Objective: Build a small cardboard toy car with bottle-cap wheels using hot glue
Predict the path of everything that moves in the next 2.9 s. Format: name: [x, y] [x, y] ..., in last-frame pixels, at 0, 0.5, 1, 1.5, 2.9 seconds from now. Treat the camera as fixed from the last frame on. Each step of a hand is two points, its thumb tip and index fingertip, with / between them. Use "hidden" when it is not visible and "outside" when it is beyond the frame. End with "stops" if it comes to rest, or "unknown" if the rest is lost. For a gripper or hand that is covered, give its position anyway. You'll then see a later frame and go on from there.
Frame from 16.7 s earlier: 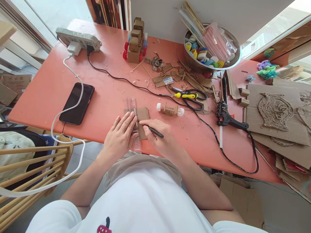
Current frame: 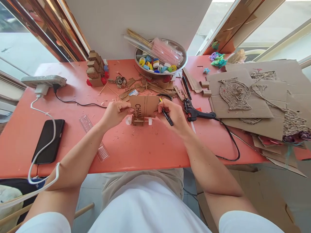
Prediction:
left hand: [133, 109]/[126, 114] [132, 111]/[124, 116] [130, 112]/[123, 118] [131, 112]/[122, 118] [133, 127]/[142, 116]

